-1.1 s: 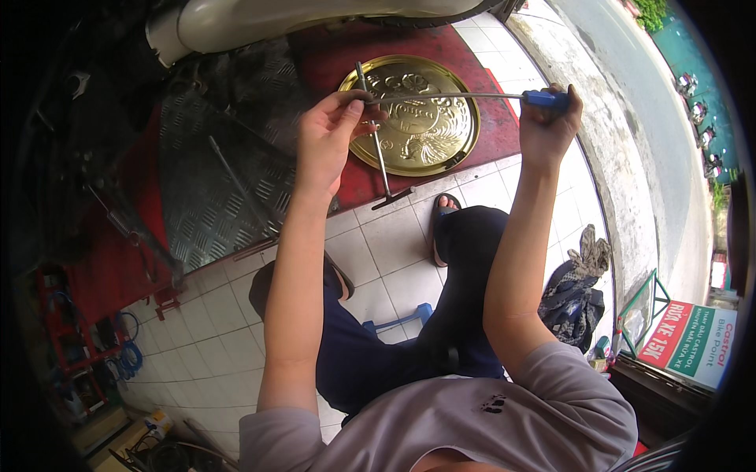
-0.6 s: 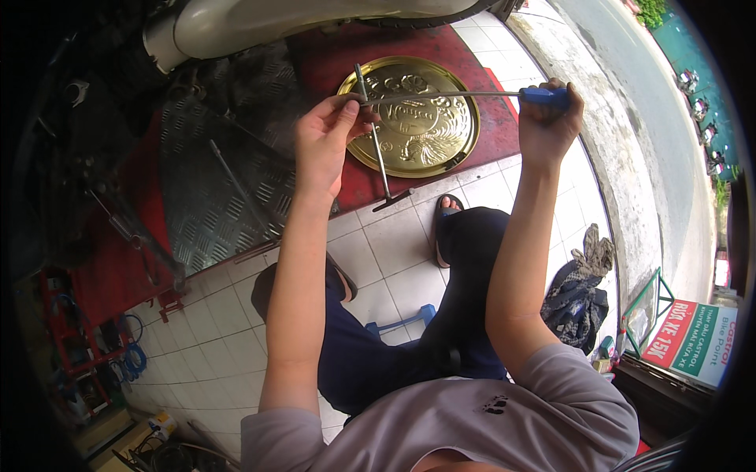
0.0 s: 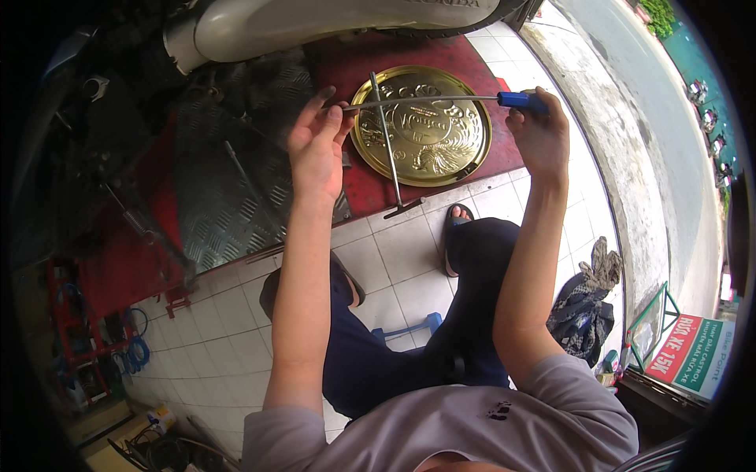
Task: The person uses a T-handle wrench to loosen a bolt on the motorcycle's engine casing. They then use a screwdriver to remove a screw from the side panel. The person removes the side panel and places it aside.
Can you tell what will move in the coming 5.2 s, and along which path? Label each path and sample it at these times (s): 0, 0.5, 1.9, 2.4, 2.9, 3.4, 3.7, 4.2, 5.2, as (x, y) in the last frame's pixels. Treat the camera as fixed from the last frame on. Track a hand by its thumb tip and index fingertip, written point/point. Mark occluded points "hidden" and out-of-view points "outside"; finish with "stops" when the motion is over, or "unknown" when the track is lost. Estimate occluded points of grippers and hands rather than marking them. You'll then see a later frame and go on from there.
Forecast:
long screwdriver with blue handle: (470, 98) (467, 94) (468, 103) (504, 36) (588, 22) outside hidden hidden hidden
left hand: (338, 107)/(335, 91) (331, 105)/(335, 97) (322, 108)/(327, 99) (399, 109)/(412, 78) (415, 128)/(426, 89) (399, 134)/(414, 96) (386, 133)/(398, 97) (373, 129)/(387, 93) (358, 130)/(373, 97)
right hand: (542, 91)/(529, 94) (542, 88)/(528, 90) (534, 109)/(522, 110) (594, 127)/(583, 104) (659, 214)/(666, 190) (661, 179)/(694, 178) unknown

